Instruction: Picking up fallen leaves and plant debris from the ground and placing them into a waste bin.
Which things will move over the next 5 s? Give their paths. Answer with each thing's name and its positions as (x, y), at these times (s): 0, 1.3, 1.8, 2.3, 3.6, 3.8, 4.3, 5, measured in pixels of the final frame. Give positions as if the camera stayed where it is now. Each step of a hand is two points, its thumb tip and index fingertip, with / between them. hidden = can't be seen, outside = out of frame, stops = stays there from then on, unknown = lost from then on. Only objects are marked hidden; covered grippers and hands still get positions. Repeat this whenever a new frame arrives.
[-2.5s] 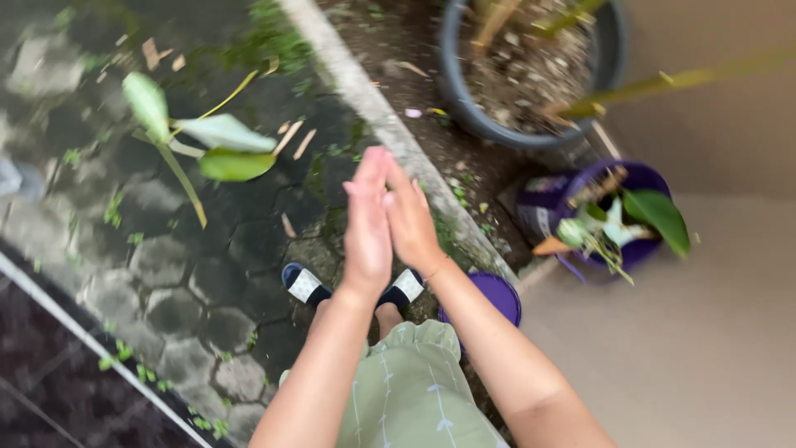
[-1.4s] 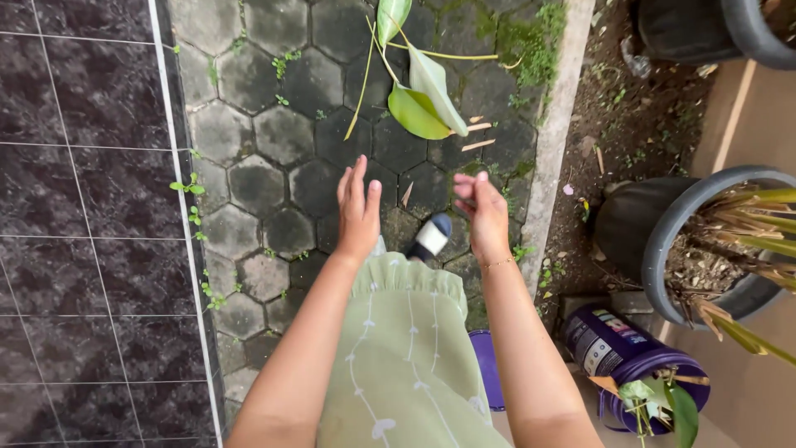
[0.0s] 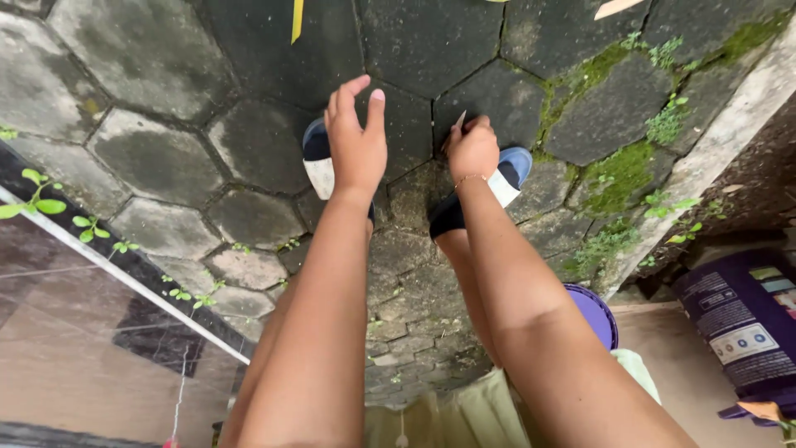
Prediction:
pointed dry leaf scrap: (458, 126) hidden hidden hidden outside outside outside hidden
left hand: (378, 96)/(367, 82) (429, 84)/(421, 67) (433, 87)/(425, 69) (436, 90)/(428, 73) outside outside outside unknown

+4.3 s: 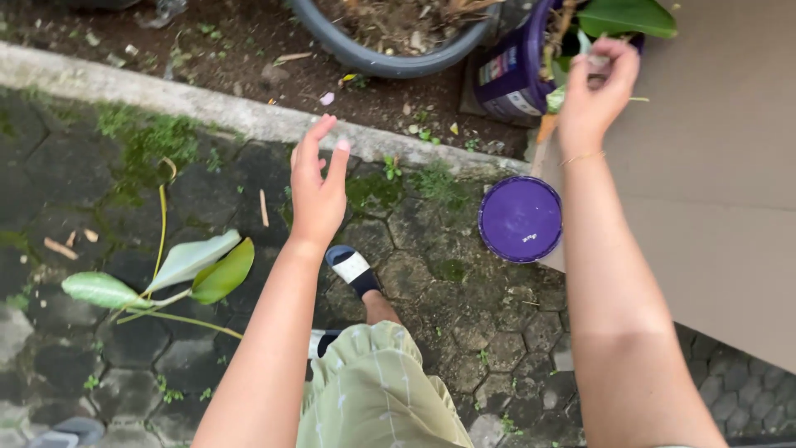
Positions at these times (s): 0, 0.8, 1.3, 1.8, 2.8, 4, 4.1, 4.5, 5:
bunch of large green leaves: (180, 270) (180, 270) (180, 270) (180, 270) (191, 191) (171, 195) (170, 195) (102, 248) outside
pair of long yellow-green stems: (168, 316) (168, 316) (168, 316) (168, 316) (168, 316) (154, 263) (149, 256) (159, 231) (159, 231)
left hand: (343, 147)/(332, 122) (152, 293)/(131, 283) (121, 353)/(106, 352) (114, 314)/(107, 315) (193, 267)/(188, 270) (175, 258)/(174, 264) (168, 255)/(169, 260) (93, 283)/(103, 260) outside
right hand: (575, 57)/(593, 50) (216, 227)/(193, 203) (152, 288)/(153, 281) (124, 277)/(127, 271) (158, 232)/(143, 215) unknown

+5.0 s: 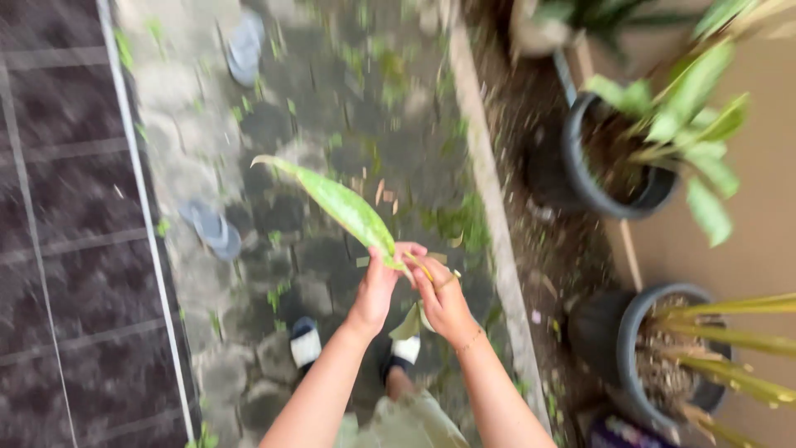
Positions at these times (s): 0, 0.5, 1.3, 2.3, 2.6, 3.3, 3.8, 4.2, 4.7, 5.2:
bunch of large green leaves: (373, 236) (421, 257) (348, 135) (550, 164) (547, 177) (611, 254) outside outside outside outside
left hand: (374, 250)/(416, 252) (333, 257)/(353, 282) (405, 170)/(405, 128) (533, 315)/(508, 252) (529, 358)/(521, 253) (565, 357)/(551, 336) outside outside outside outside
right hand: (414, 274)/(406, 262) (626, 260)/(575, 255) (650, 299)/(584, 299) (572, 264)/(525, 261) (582, 273)/(547, 252) (731, 445)/outside outside outside outside outside

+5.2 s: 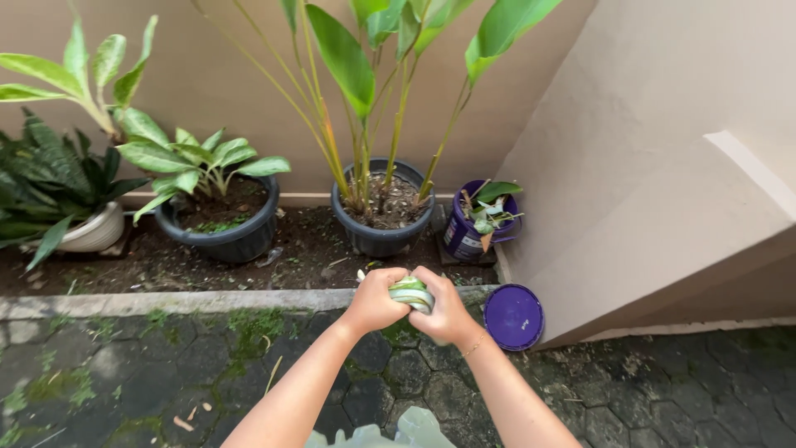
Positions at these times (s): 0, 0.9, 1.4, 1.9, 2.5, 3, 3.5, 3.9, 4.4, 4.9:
bunch of large green leaves: (410, 294) (539, 262) (494, 232) (492, 230) (520, 219) (504, 193) (513, 204) (510, 208) (510, 184) (519, 190)
left hand: (408, 301)/(408, 293) (599, 262)/(590, 236) (539, 215)/(524, 205) (538, 208)/(519, 193) (558, 177)/(547, 155) (533, 167)/(522, 144) (523, 170)/(515, 152) (522, 169)/(514, 151) (517, 169)/(508, 153) (500, 182)/(489, 177)
right hand: (412, 309)/(411, 292) (645, 252)/(610, 222) (538, 229)/(552, 211) (515, 215)/(533, 202) (545, 200)/(549, 203) (539, 179)/(543, 186) (539, 181)/(537, 183) (511, 194)/(513, 179) (519, 165)/(521, 154) (505, 189)/(504, 177)

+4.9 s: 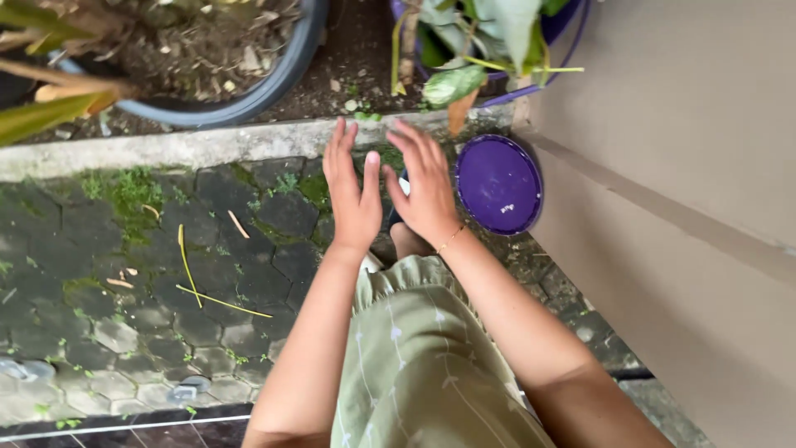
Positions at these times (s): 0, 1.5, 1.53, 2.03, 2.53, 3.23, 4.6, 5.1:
pair of long yellow-green stems: (199, 291) (199, 291) (199, 291) (199, 291) (199, 291) (199, 291) hidden (123, 410)
tan dry stalk strip: (238, 224) (238, 224) (238, 224) (238, 224) (238, 224) (270, 242) hidden hidden
left hand: (374, 156)/(355, 126) outside/(153, 447) outside/(156, 447) (211, 442)/(213, 435) (230, 387)/(229, 388) (251, 320)/(249, 323) unknown
right hand: (387, 170)/(391, 134) outside outside (171, 429)/(152, 423) (200, 339)/(192, 332) (262, 248)/(257, 249) unknown

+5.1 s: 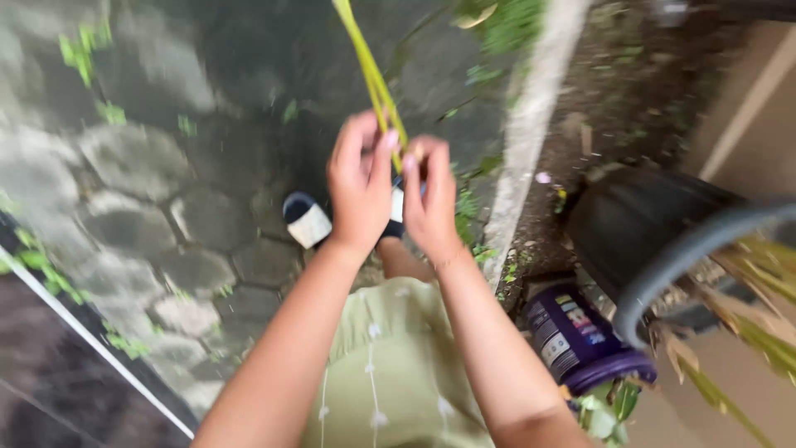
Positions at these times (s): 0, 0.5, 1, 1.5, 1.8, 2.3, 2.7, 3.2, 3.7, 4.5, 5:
pair of long yellow-green stems: (377, 85) outside outside outside outside outside outside outside outside outside outside
left hand: (391, 135)/(387, 125) outside outside outside outside outside outside outside outside outside outside
right hand: (410, 156)/(413, 147) outside outside outside outside outside outside outside outside outside outside

